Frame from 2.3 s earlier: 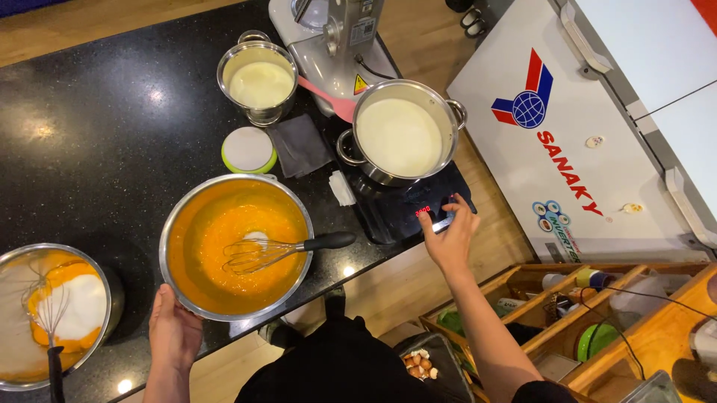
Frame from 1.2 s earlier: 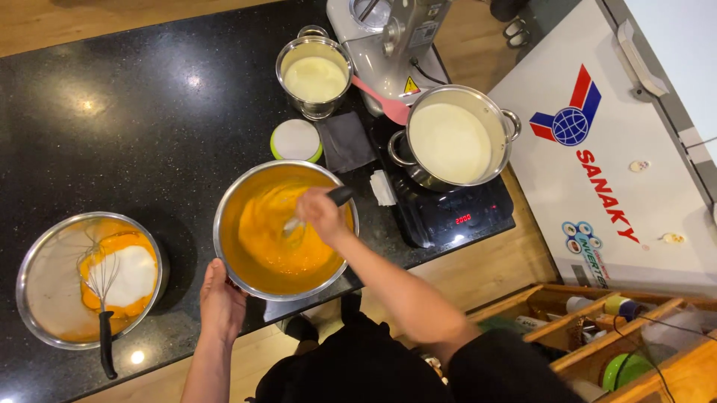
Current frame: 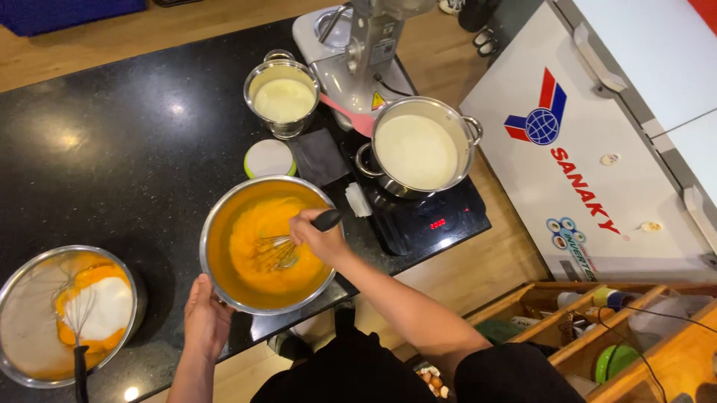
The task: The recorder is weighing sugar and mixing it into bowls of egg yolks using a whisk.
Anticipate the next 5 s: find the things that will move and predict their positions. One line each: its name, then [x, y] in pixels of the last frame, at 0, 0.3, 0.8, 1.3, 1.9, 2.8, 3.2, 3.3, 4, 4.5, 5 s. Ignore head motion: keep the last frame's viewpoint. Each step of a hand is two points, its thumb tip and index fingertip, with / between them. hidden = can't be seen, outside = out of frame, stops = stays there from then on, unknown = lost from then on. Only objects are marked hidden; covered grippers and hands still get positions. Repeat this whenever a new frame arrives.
large steel mixing bowl: [271, 245] [272, 243] [272, 244] [280, 241] [278, 246] [275, 247] [280, 247] [280, 248] [280, 259] [283, 259] [275, 254]
large whisk with thick black handle: [294, 238] [321, 245] [319, 247] [290, 238] [325, 203] [320, 200] [307, 219] [312, 224] [307, 225] [305, 201] [296, 226]
left hand: [200, 278]/[216, 271] [202, 276]/[217, 270] [202, 275]/[218, 268] [206, 273]/[216, 270] [206, 275]/[218, 279] [204, 273]/[218, 279] [207, 274]/[221, 279] [208, 273]/[221, 279] [203, 277]/[216, 284] [208, 279]/[222, 286] [200, 279]/[215, 285]
right hand: [295, 223]/[304, 236] [373, 241]/[395, 218] [425, 228]/[442, 227] [283, 219]/[299, 234] [303, 190]/[317, 208] [306, 185]/[319, 199] [302, 194]/[317, 208] [292, 198]/[314, 212] [272, 208]/[280, 209] [283, 181]/[286, 189] [279, 202]/[296, 214]

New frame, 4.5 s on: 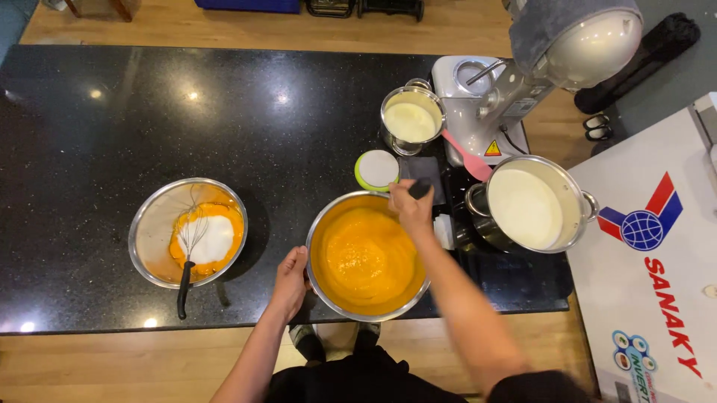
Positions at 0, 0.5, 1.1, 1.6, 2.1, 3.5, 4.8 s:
large whisk with thick black handle: [403, 213] [386, 231] [397, 213] [381, 234] [338, 276] [394, 214] [410, 206]
right hand: [401, 188]/[401, 195] [389, 204]/[400, 220] [395, 195]/[409, 213] [373, 218]/[388, 226] [314, 297]/[322, 287] [403, 188]/[413, 212] [409, 184]/[417, 204]

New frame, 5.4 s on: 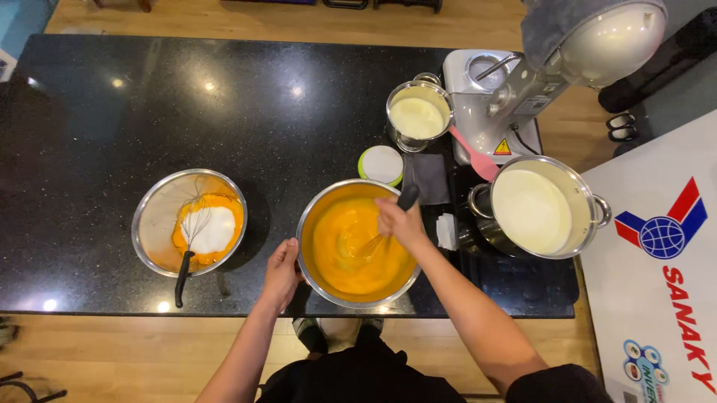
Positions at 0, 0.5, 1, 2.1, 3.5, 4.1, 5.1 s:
large whisk with thick black handle: [385, 229] [388, 218] [401, 210] [394, 233] [396, 222] [388, 215] [381, 237]
left hand: [293, 240]/[302, 250] [292, 240]/[301, 249] [273, 253]/[284, 269] [284, 255]/[289, 268] [281, 238]/[291, 234] [255, 249]/[263, 243] [182, 283]/[185, 280]
right hand: [377, 197]/[395, 223] [390, 192]/[401, 217] [392, 189]/[404, 206] [389, 199]/[403, 216] [416, 190]/[424, 212] [405, 184]/[415, 202] [403, 203]/[405, 219]

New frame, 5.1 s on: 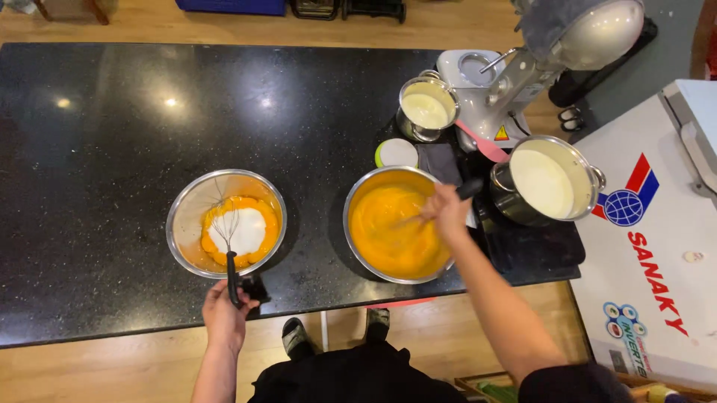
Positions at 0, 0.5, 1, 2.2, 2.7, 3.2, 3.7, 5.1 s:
smaller steel mixing bowl: [226, 223] [228, 220] [230, 220] [228, 222] [228, 223] [233, 223] [232, 234] [240, 239]
large whisk with thick black handle: [434, 210] [442, 209] [443, 217] [429, 222] [452, 215] [439, 237] stops
small whisk with thin black handle: [230, 251] [230, 251] [230, 251] [230, 251] [230, 251] [230, 251] [260, 231] [280, 209]
left hand: [229, 281]/[231, 278] [176, 257]/[179, 258] [179, 258]/[181, 258] [179, 258]/[191, 263] [178, 258]/[189, 264] [190, 263]/[200, 268] [195, 276]/[205, 280] [186, 268]/[196, 272]
right hand: [446, 180]/[450, 194] [464, 172]/[466, 197] [454, 180]/[462, 193] [460, 196]/[452, 211] [465, 195]/[483, 208] [260, 304]/[251, 275] [276, 195]/[283, 228] [277, 179]/[291, 211]

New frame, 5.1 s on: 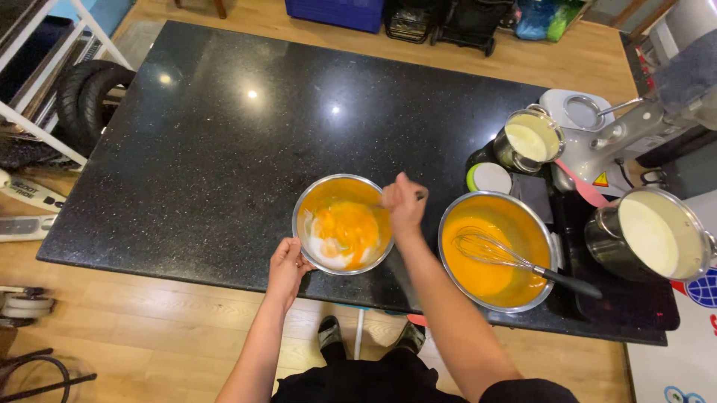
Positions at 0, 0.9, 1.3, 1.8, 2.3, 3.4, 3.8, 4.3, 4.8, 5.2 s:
smaller steel mixing bowl: [344, 224] [351, 230] [355, 229] [354, 223] [354, 220] [367, 222] [360, 227] [349, 229] [351, 216] [348, 216]
small whisk with thin black handle: [381, 205] [386, 225] [386, 217] [381, 208] [401, 205] [392, 177] [393, 177] [335, 221] [379, 187] [366, 205]
left hand: [294, 239]/[302, 245] [301, 235]/[309, 242] [304, 229]/[310, 238] [303, 227]/[310, 236] [303, 227]/[309, 236] [315, 220]/[321, 229] [310, 218]/[314, 227] [301, 211]/[301, 220] [295, 192]/[303, 206] [293, 185]/[303, 197]
right hand: [400, 175]/[404, 208] [397, 177]/[407, 206] [391, 169]/[403, 200] [410, 175]/[411, 206] [416, 167]/[421, 199] [378, 147]/[391, 170] [376, 146]/[388, 170] [318, 211]/[345, 220] [400, 159]/[401, 193] [395, 168]/[399, 199]

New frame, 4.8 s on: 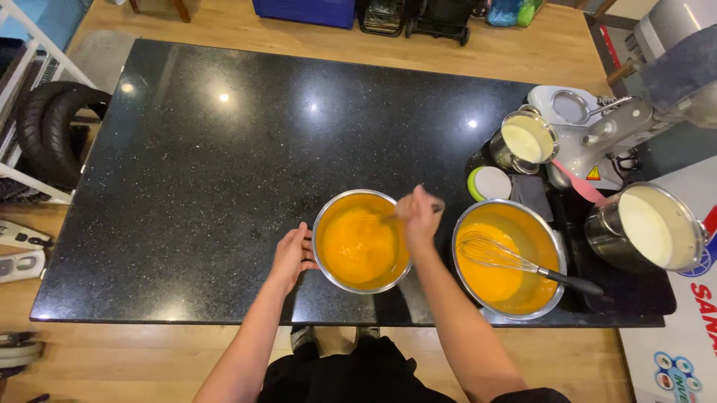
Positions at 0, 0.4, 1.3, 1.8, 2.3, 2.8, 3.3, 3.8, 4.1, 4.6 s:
small whisk with thin black handle: [397, 217] [384, 235] [384, 215] [347, 216] [384, 238] [405, 212] [413, 214] [410, 220] [407, 220] [392, 230]
left hand: [305, 223]/[313, 235] [302, 217]/[312, 226] [308, 222]/[315, 230] [310, 223]/[322, 238] [299, 225]/[321, 236] [304, 233]/[321, 240] [301, 242]/[316, 245] [307, 265]/[316, 265] [318, 269]/[324, 271] [322, 266]/[321, 272]
right hand: [415, 185]/[419, 220] [410, 194]/[415, 225] [404, 183]/[408, 216] [326, 189]/[333, 198] [399, 198]/[407, 222] [420, 183]/[427, 213] [419, 181]/[429, 210] [409, 180]/[425, 206] [409, 178]/[423, 203] [398, 185]/[411, 210]

